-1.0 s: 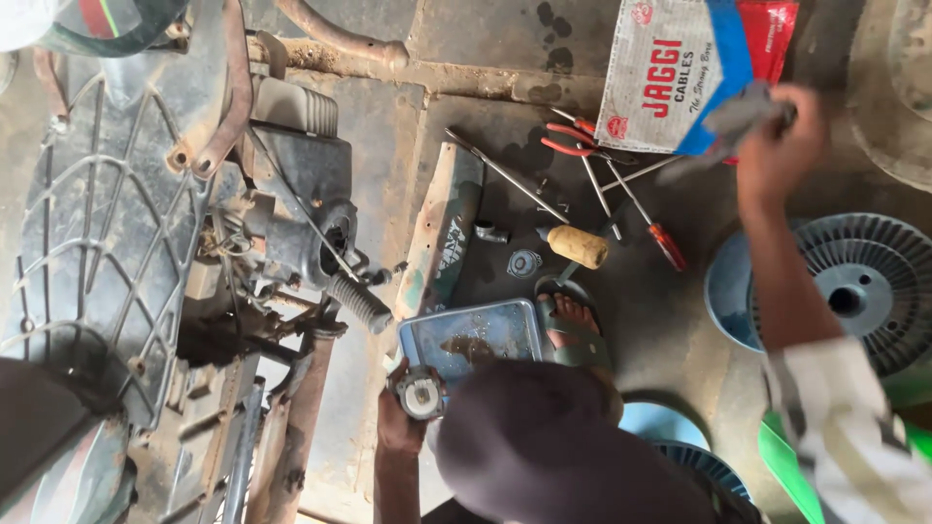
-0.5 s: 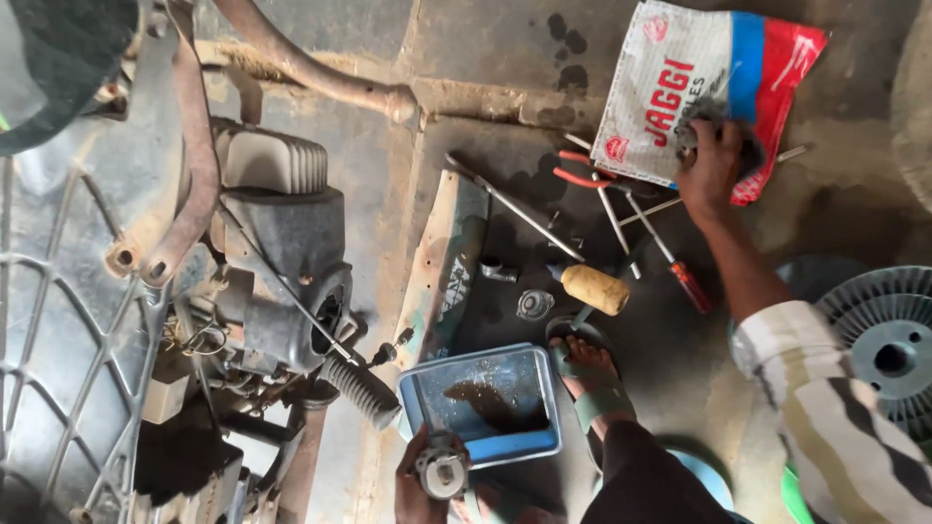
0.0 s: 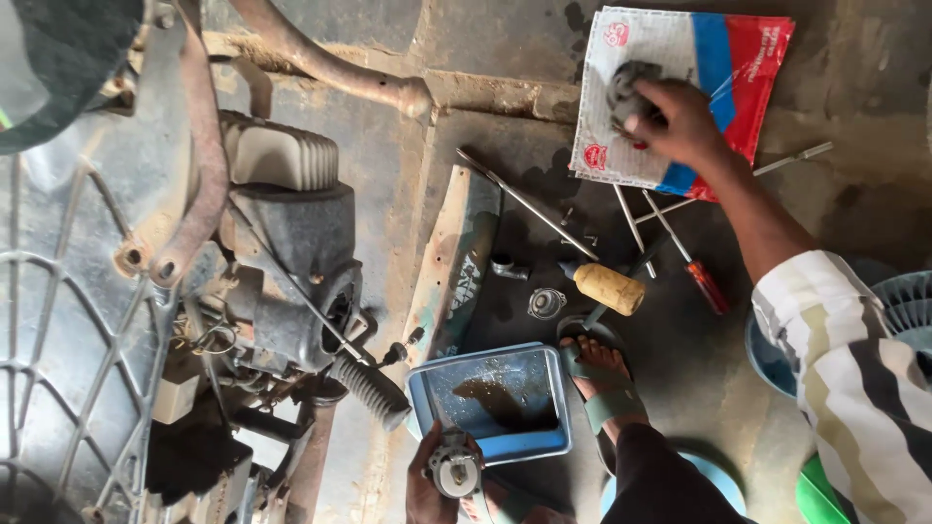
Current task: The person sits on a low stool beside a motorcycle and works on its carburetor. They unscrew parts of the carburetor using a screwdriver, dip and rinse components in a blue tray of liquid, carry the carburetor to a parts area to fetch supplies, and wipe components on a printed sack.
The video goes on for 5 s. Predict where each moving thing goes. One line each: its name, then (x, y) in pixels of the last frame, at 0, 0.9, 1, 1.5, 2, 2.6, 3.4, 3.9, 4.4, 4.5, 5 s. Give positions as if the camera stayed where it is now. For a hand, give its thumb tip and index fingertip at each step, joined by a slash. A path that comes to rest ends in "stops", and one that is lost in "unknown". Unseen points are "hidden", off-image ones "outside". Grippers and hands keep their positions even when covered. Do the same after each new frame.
dark grey rag: (632, 96) (619, 92) (613, 100) (654, 119) (661, 113) (667, 104) (633, 182) (647, 145) (639, 153) (640, 155) (640, 167)
printed Jaggi Cables sack: (680, 99) (671, 94) (664, 87) (661, 101) (679, 98) (682, 85) (662, 143) (692, 127) (688, 130) (687, 129) (676, 133)
metal carburetor with white float: (456, 467) (455, 469) (458, 467) (460, 465) (462, 463) (466, 461) (474, 457) (477, 456) (515, 391) (551, 328) (662, 222)
orange-handled pliers: (613, 172) (613, 172) (613, 172) (613, 172) (613, 172) (613, 172) (590, 223) stops
steel T-handle socket wrench: (728, 183) (728, 183) (728, 183) (728, 183) (728, 183) (728, 183) (720, 201) stops
left hand: (433, 424)/(464, 435) (436, 426)/(464, 438) (437, 424)/(465, 437) (440, 422)/(468, 433) (441, 423)/(469, 434) (446, 419)/(476, 437) (453, 414)/(486, 429) (455, 413)/(487, 430) (499, 352)/(516, 353) (525, 303)/(538, 290) (649, 186)/(667, 205)
right hand: (651, 105)/(653, 69) (618, 103)/(623, 85) (618, 109)/(614, 88) (644, 148)/(657, 112) (653, 140)/(657, 111) (640, 159)/(641, 116) (634, 208)/(629, 183) (646, 164)/(650, 141) (645, 179)/(633, 155) (644, 180)/(633, 156) (652, 187)/(636, 165)

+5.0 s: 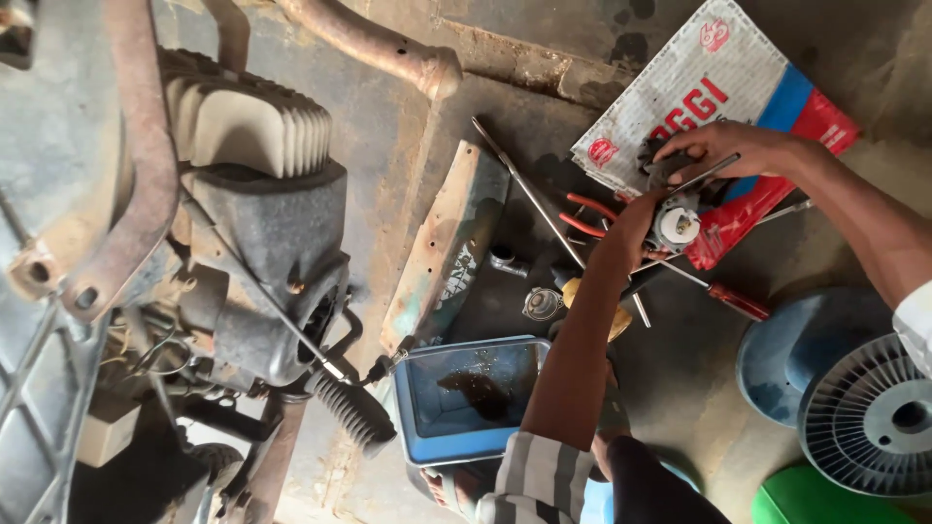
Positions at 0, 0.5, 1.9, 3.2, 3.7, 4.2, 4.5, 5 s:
dark grey rag: (663, 160) (668, 170) (675, 96) (667, 113) (783, 113) (772, 71) (719, 44) (797, 83)
printed Jaggi Cables sack: (714, 128) (714, 124) (692, 132) (709, 117) (706, 119) (703, 125) (707, 131) (697, 126)
metal carburetor with white float: (676, 224) (702, 234) (695, 237) (695, 229) (698, 232) stops
left hand: (670, 183)/(685, 206) (689, 259)/(697, 212) (665, 252)/(673, 217) (683, 225)/(683, 221) (670, 261)/(676, 217) (669, 265)/(679, 219) (689, 231)/(685, 226) (692, 206)/(693, 214)
right hand: (673, 184)/(658, 156) (657, 181)/(651, 156) (674, 77)/(675, 66) (704, 131)/(694, 95) (780, 127)/(788, 119) (767, 105)/(762, 77) (693, 114)/(681, 95) (760, 130)/(772, 107)

